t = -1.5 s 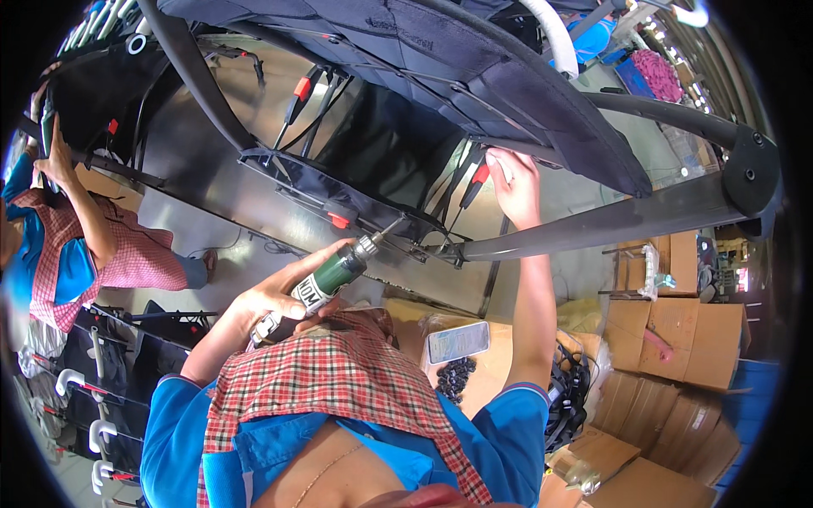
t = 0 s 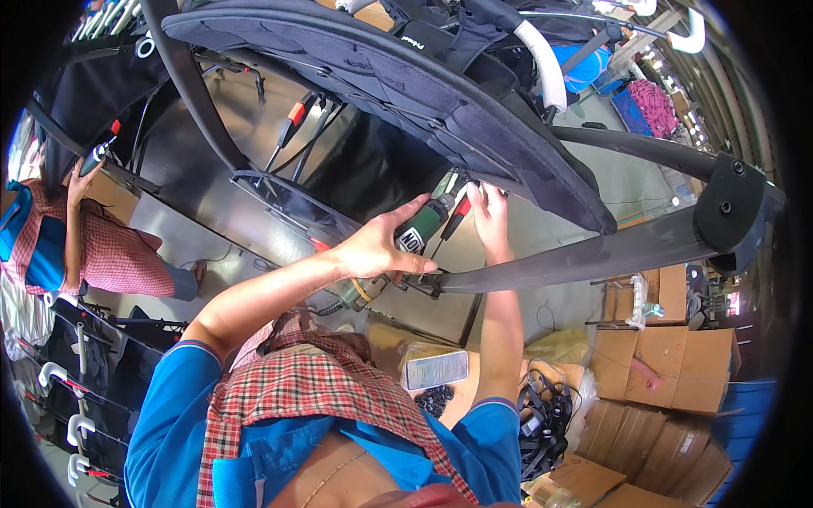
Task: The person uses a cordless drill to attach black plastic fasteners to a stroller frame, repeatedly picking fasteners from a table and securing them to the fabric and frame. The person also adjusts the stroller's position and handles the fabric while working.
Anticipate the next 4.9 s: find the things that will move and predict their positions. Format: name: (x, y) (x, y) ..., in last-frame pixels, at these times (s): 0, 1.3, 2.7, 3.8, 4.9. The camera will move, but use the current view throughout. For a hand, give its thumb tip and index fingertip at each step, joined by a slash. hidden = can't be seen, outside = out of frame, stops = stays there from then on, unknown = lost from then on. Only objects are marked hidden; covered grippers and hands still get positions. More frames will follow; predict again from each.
green electric drill: (409, 239) (204, 203) (265, 337) (351, 423) (361, 427)
black stroller with white bar: (400, 140) (406, 143) (367, 246) stops
left hand: (430, 268)/(427, 200) (222, 156)/(230, 138) (299, 343)/(303, 330) (338, 449)/(378, 413) (352, 452)/(392, 414)
right hand: (469, 186)/(472, 172) (483, 200)/(478, 198) (450, 450)/(453, 449) (412, 429)/(407, 423) (454, 438)/(462, 434)

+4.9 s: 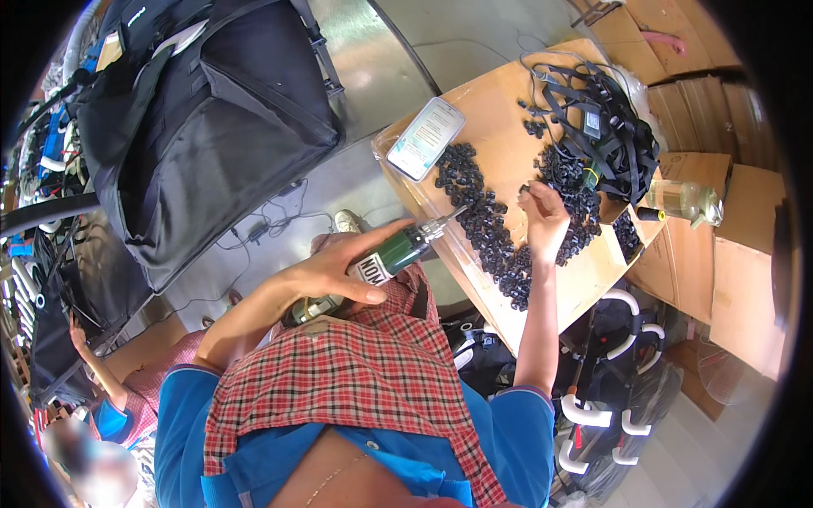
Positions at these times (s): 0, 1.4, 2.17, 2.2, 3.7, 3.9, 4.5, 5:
green electric drill: (379, 263) (260, 311) (103, 350) (100, 347) (101, 300) (88, 292) (78, 284) (29, 253)
black stroller with white bar: (203, 114) (203, 114) (203, 114) (203, 114) (33, 196) (62, 155) (41, 167) hidden
black plastic fastener: (525, 190) (317, 191) (66, 320) (65, 317) (68, 234) (56, 228) (46, 207) hidden
left hand: (385, 299)/(408, 220) (228, 401)/(286, 254) (124, 391)/(87, 311) (120, 389)/(85, 309) (108, 344)/(109, 300) (92, 341)/(99, 305) (84, 331)/(78, 256) (36, 298)/(19, 197)
right hand: (524, 195)/(527, 185) (475, 146)/(462, 121) (462, 169)/(448, 150) (464, 168)/(452, 147) unknown

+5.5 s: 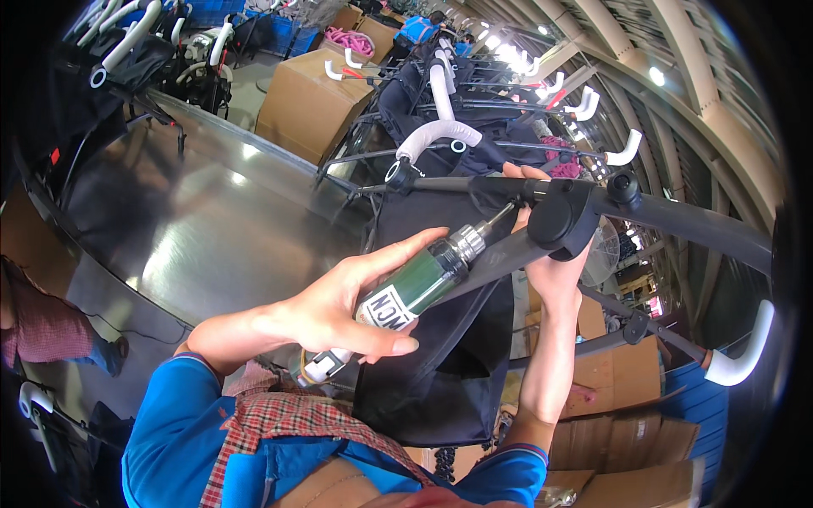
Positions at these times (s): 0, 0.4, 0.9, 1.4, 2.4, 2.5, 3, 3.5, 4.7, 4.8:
green electric drill: (404, 292) (379, 293) (269, 406) (254, 434) (303, 354) (305, 353) (304, 344) (252, 258) (301, 288) (294, 307)
black stroller with white bar: (445, 292) (485, 322) (412, 300) (261, 229) (124, 162) stops
black stroller with white bar: (432, 112) (432, 112) (432, 112) (432, 112) (432, 112) (432, 112) (483, 175) (443, 271) (434, 274) (428, 285)
left hand: (410, 354)/(442, 233) (336, 309)/(411, 256) (283, 379)/(281, 376) (257, 402)/(261, 397) (319, 349)/(309, 346) (321, 347)/(310, 345) (324, 336)/(312, 322) (292, 223)/(289, 233) (360, 245)/(347, 259) (357, 248)/(344, 259)
right hand: (512, 212)/(519, 175) (539, 236)/(550, 199) (469, 327)/(461, 319) (334, 265)/(317, 261) (503, 192)/(505, 199) (506, 184)/(499, 189) (468, 221)/(462, 233) (500, 284)/(513, 273) (468, 308)/(458, 307) (466, 317)/(457, 316)

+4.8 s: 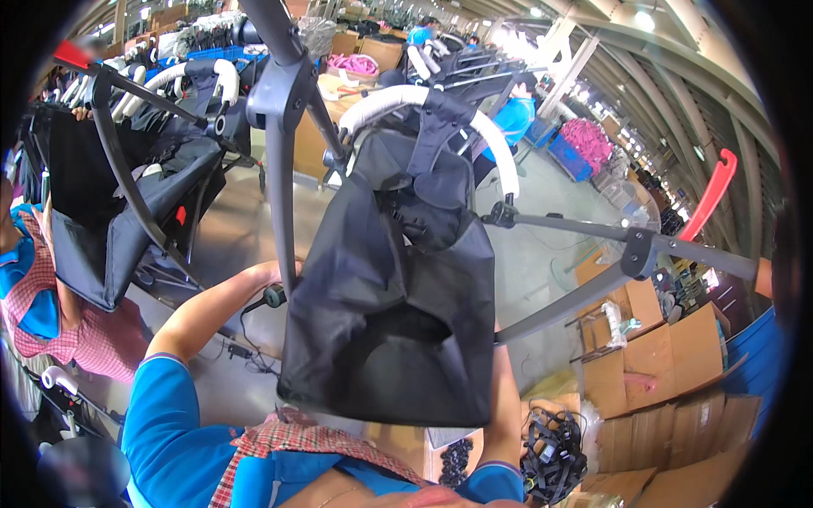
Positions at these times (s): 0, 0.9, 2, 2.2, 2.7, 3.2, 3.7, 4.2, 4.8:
green electric drill: (276, 293) (312, 435) (385, 469) (384, 468) (390, 469) (393, 473) (395, 469) (403, 472) (415, 475)
black stroller with white bar: (400, 260) (380, 338) stops
black plastic fastener: hidden hidden hidden hidden hidden hidden hidden (498, 485) (465, 465)
left hand: (328, 233)/(323, 247) (360, 437)/(357, 426) (391, 487)/(403, 458) (392, 486)/(401, 459) (393, 488)/(404, 459) (393, 495)/(410, 465) (390, 493)/(415, 458) (404, 493)/(415, 463) (416, 497)/(432, 462)
right hand: (472, 300)/(464, 301) (474, 490)/(477, 490) (481, 493)/(483, 492) (481, 494)/(482, 493) (473, 489)/(477, 483) (442, 470)/(436, 470) (471, 471)/(467, 469) (497, 484)/(499, 482) (460, 469)/(469, 462)

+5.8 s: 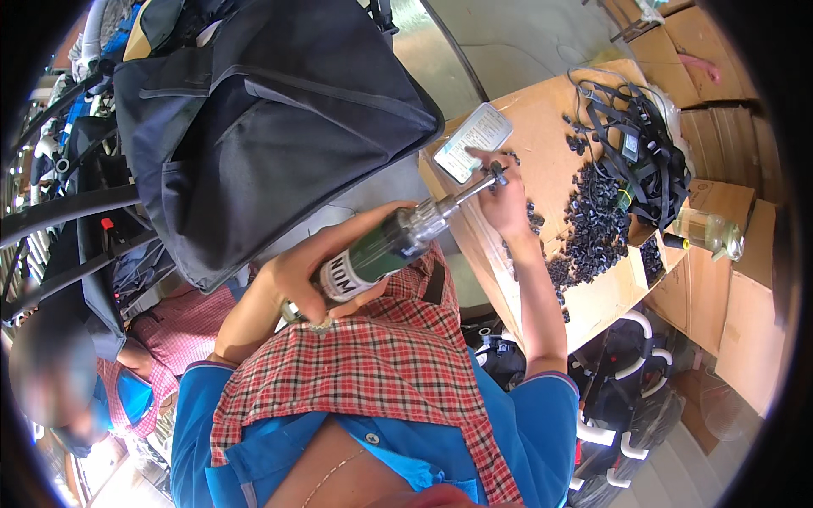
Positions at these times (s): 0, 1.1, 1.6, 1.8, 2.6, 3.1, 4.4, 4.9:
green electric drill: (366, 260) (120, 324) (123, 294) (127, 292) (120, 282) (65, 275) (44, 277) (44, 267)
black stroller with white bar: (267, 114) (267, 114) (292, 59) (312, 50) (58, 170) (44, 203) (60, 167) (73, 133)
black plastic fastener: (497, 174) (61, 313) (63, 264) (67, 259) (58, 235) hidden hidden hidden
left hand: (321, 329)/(411, 213) (140, 370)/(93, 301) (126, 344)/(129, 301) (129, 341)/(136, 307) (124, 325)/(114, 223) (77, 330)/(57, 211) (43, 301)/(30, 223) (43, 296)/(38, 214)
right hand: (483, 172)/(477, 149) (259, 23)/outside (274, 23)/outside (299, 6)/outside unknown

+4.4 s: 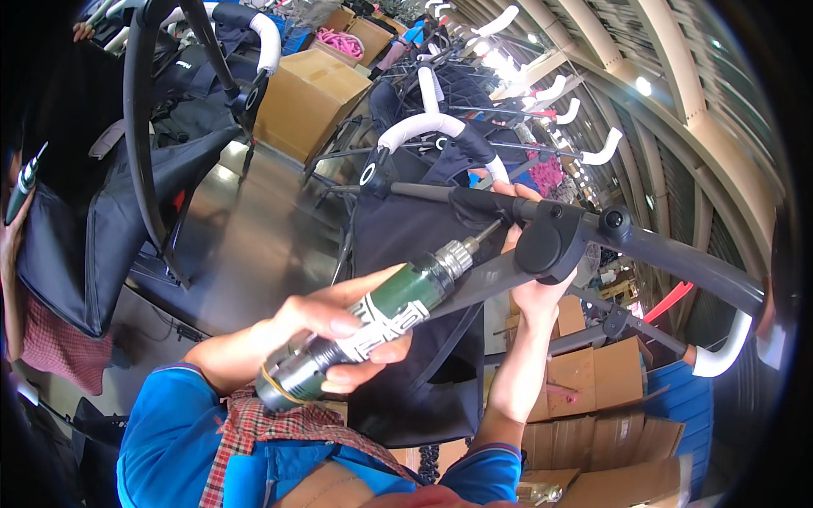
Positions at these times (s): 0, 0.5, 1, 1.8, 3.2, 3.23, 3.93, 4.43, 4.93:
green electric drill: (375, 320) (378, 312) (374, 314) (373, 319) (257, 409) (257, 412) (359, 446) (400, 463) (457, 473)
black stroller with white bar: (426, 279) (456, 299) (443, 295) (412, 270) (438, 323) (434, 326) (419, 356) stops
left hand: (344, 323)/(433, 285) (329, 308)/(420, 280) (326, 311)/(415, 285) (332, 308)/(431, 291) (254, 379)/(270, 367) (255, 384)/(269, 380) (376, 438)/(376, 440) (418, 469)/(404, 449) (464, 499)/(466, 442)
right hand: (510, 226)/(525, 189) (495, 225)/(508, 189) (486, 221)/(506, 185) (521, 222)/(522, 184) (494, 199)/(506, 190) (494, 201)/(508, 193) (475, 442)/(476, 438) (437, 437)/(440, 438) (516, 430)/(509, 428)

